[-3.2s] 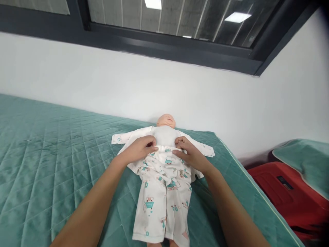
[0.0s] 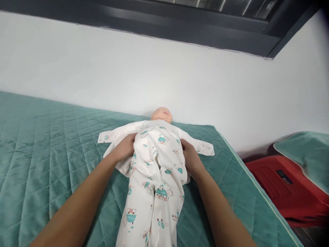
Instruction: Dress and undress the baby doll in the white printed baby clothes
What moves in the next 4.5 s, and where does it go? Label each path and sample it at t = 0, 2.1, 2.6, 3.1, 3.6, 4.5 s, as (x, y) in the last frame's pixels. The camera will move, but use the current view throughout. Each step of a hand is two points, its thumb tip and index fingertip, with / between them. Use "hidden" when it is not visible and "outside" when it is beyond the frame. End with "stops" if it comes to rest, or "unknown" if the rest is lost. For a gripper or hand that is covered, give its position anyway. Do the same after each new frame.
white printed baby pants: (156, 180) (155, 179) (153, 181) (154, 182) (157, 194) (157, 194)
white printed baby shirt: (156, 134) (156, 134) (156, 134) (156, 134) (156, 134) (156, 143)
baby doll: (159, 141) (159, 148) stops
left hand: (145, 142)/(151, 142) (140, 135)/(141, 135) (137, 145)/(136, 142) (139, 187)/(147, 175) (130, 177)/(137, 172) (111, 156)/(107, 159)

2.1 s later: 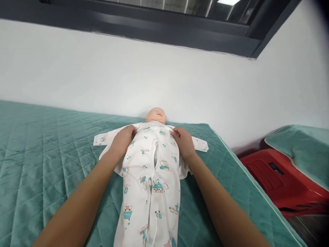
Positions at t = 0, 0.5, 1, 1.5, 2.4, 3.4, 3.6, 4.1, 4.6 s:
white printed baby pants: (152, 178) (151, 180) (152, 181) (155, 192) stops
white printed baby shirt: (152, 136) (152, 136) (152, 136) (152, 136) (152, 141) (156, 151) (157, 154) (157, 157) (157, 158)
left hand: (136, 136)/(137, 136) (133, 146)/(132, 144) (136, 187)/(144, 175) (128, 178)/(135, 173) (108, 158)/(104, 162) (146, 136)/(150, 133) (151, 125)/(157, 122) (154, 123)/(154, 126) (157, 120)/(157, 122)
right hand: (172, 133)/(171, 135) (178, 158)/(172, 147) (173, 180)/(169, 180) (183, 190)/(179, 192) (194, 161)/(197, 164) (175, 138)/(170, 135) (163, 126)/(158, 124) (158, 124)/(162, 126) (162, 120)/(160, 123)

